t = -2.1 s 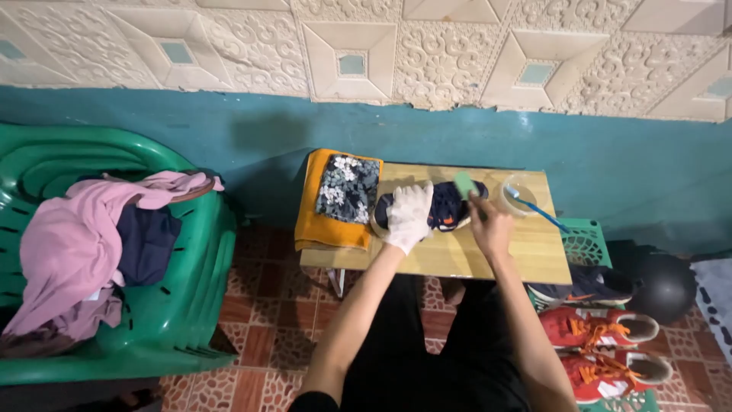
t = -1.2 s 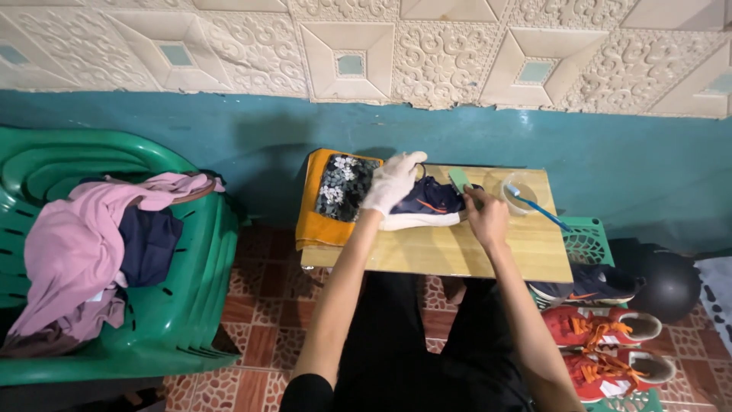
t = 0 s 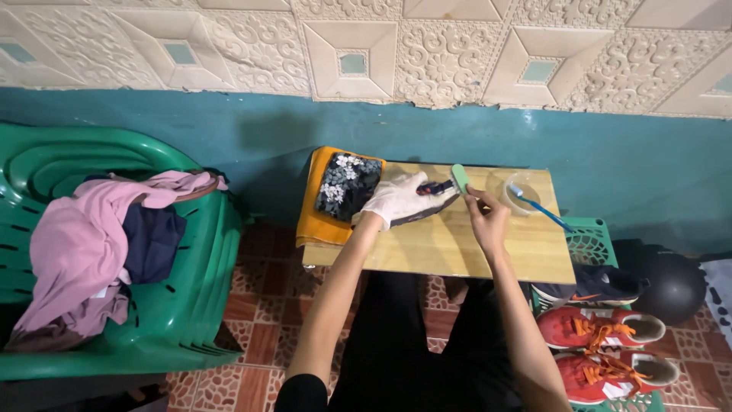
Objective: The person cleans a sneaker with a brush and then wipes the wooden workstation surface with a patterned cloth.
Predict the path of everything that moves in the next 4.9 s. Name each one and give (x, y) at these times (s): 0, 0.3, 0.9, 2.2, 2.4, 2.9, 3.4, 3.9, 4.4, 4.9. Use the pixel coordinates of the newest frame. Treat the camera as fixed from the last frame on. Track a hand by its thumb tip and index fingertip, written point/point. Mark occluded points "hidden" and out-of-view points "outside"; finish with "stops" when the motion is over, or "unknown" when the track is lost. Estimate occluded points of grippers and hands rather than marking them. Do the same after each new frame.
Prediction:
green cleaning brush: (463, 183) (461, 184) (462, 185) (470, 200) (479, 200) (492, 200) (489, 199) (475, 200) (458, 199) (461, 200)
left hand: (451, 196)/(430, 188) (406, 165)/(395, 156) (429, 215)/(424, 186) (434, 223)/(430, 188) (434, 223)/(427, 196) stops
right hand: (466, 196)/(467, 186) (466, 195)/(465, 185) (468, 196)/(467, 186) (479, 205)/(476, 198) (486, 205)/(485, 197) (500, 204)/(497, 196) (498, 201)/(492, 194) (484, 202)/(479, 194) (469, 202)/(462, 195) (472, 204)/(465, 196)

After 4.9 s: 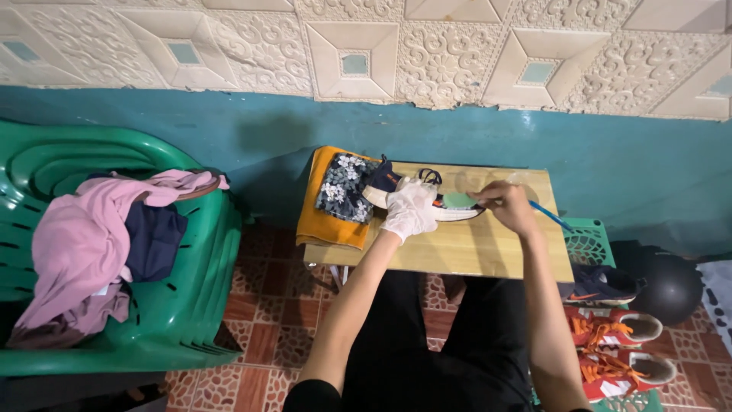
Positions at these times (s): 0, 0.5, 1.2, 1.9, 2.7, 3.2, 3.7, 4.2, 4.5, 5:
green cleaning brush: (465, 200) (465, 203) (477, 202) (467, 199) (481, 200) (468, 200) (463, 192) (411, 191) (418, 190) (419, 190)
left hand: (440, 219)/(432, 198) (439, 224)/(431, 200) (438, 216)/(431, 200) (437, 220)/(431, 201) (439, 220)/(431, 201) (436, 226)/(440, 176) (403, 218)/(394, 166) (413, 214)/(385, 172) (413, 217)/(382, 170) (414, 218)/(370, 163)
right hand: (476, 203)/(469, 196) (478, 206)/(471, 200) (477, 207)/(480, 199) (469, 204)/(470, 192) (480, 206)/(486, 193) (472, 205)/(476, 194) (470, 200)/(471, 187) (415, 197)/(419, 184) (420, 195)/(425, 182) (422, 194)/(426, 182)

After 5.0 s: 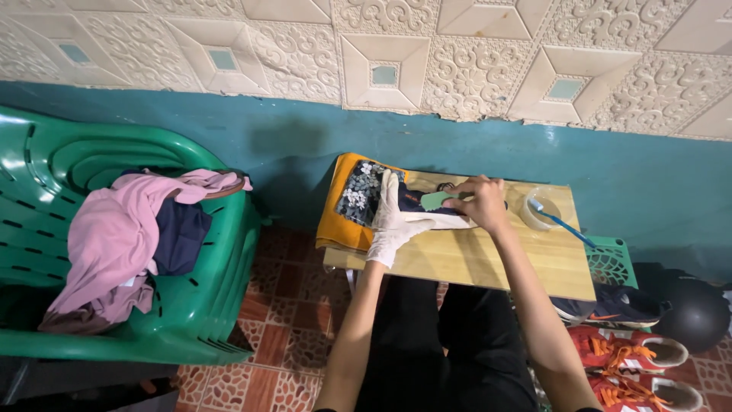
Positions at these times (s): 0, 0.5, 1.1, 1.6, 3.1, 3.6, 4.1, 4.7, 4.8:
green cleaning brush: (441, 200) (429, 199) (418, 188) (426, 191) (409, 185) (429, 195) (431, 198) (436, 200) (442, 197)
right hand: (444, 204)/(449, 193) (430, 204)/(436, 192) (417, 195)/(423, 184) (427, 197)/(433, 186) (411, 191)/(417, 181) (432, 199)/(437, 189) (434, 202)/(438, 193) (439, 206)/(442, 194) (447, 203)/(449, 194)

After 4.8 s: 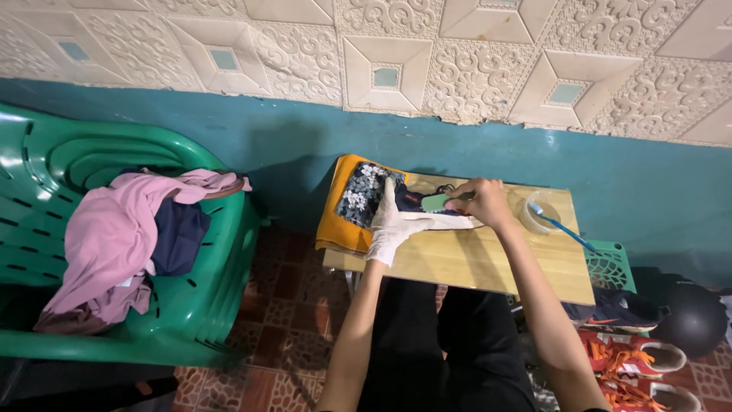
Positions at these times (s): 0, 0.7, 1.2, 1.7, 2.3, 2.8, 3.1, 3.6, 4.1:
navy sneaker with orange swoosh: (440, 212) (442, 219) (448, 222) (458, 215) (454, 222) stops
green cleaning brush: (441, 201) (498, 213) (502, 224) (514, 202) (487, 187) (488, 209) (484, 184) (551, 206) (560, 213)
left hand: (434, 225)/(389, 177) (435, 236)/(396, 181) (432, 245)/(409, 202) (461, 248)/(428, 227) (492, 209)/(468, 175) (478, 229)/(463, 183) (480, 228)/(464, 182) (465, 190)/(451, 178) (457, 228)/(441, 205)
right hand: (447, 207)/(449, 198) (503, 219)/(504, 207) (512, 232)/(513, 225) (517, 224)/(510, 210) (492, 198)/(490, 188) (492, 225)/(487, 215) (488, 192)/(484, 185) (553, 225)/(550, 214) (570, 222)/(567, 219)

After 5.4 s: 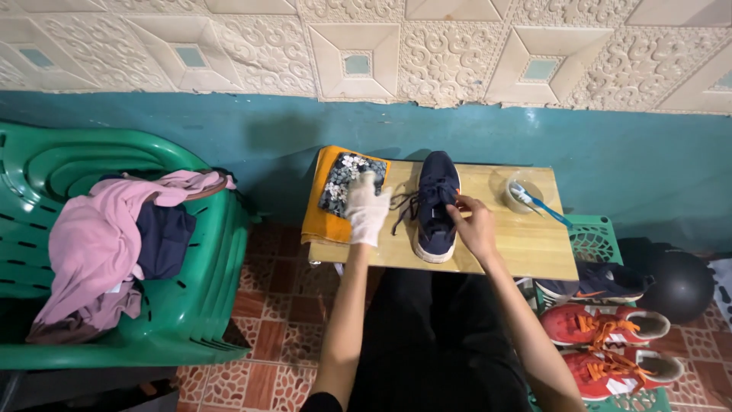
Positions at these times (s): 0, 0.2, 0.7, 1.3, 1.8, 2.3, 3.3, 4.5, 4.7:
navy sneaker with orange swoosh: (437, 207) (435, 207) (435, 209) (437, 215) (438, 212) (439, 216) (436, 194) (409, 167) (411, 168)
dark floral patterned cloth: (350, 183) (350, 181) (378, 150) (433, 164) (455, 193) (478, 218) (465, 169) (457, 217) (456, 217)
left hand: (392, 188)/(376, 176) (380, 198)/(360, 174) (385, 155)/(385, 156) (454, 194)/(427, 171) (435, 192)/(429, 172) (458, 196)/(434, 181) (459, 200)/(446, 180) (440, 167)/(390, 151) (432, 177)/(379, 156)
right hand: (449, 207)/(454, 197) (440, 210)/(458, 188) (434, 181)/(441, 160) (440, 178)/(422, 163) (458, 213)/(449, 192) (488, 220)/(484, 207) (460, 155)/(449, 153) (455, 210)/(443, 203) (454, 204)/(445, 200)

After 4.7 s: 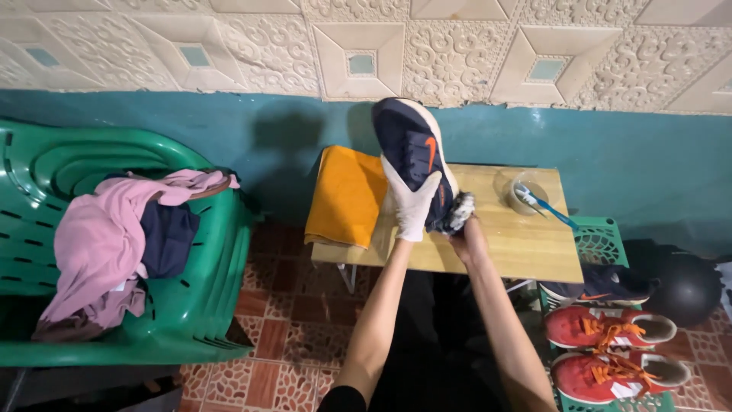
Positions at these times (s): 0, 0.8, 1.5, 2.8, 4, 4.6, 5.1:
navy sneaker with orange swoosh: (416, 162) (436, 194) (435, 216) (426, 188) (433, 189) (432, 199) (425, 211)
dark floral patterned cloth: (460, 213) (472, 163) (459, 164) (464, 206) (466, 218) (462, 189) (471, 166)
left hand: (437, 172)/(384, 151) (432, 207)/(418, 181) (462, 232)/(446, 196) (433, 172)/(429, 170) (421, 168)/(408, 159) (420, 198)/(424, 193) (408, 197)/(416, 197)
right hand: (458, 200)/(449, 197) (469, 157)/(473, 136) (460, 158)/(452, 140) (462, 200)/(456, 205) (456, 201)/(466, 197) (461, 186)/(463, 182) (474, 155)/(482, 148)

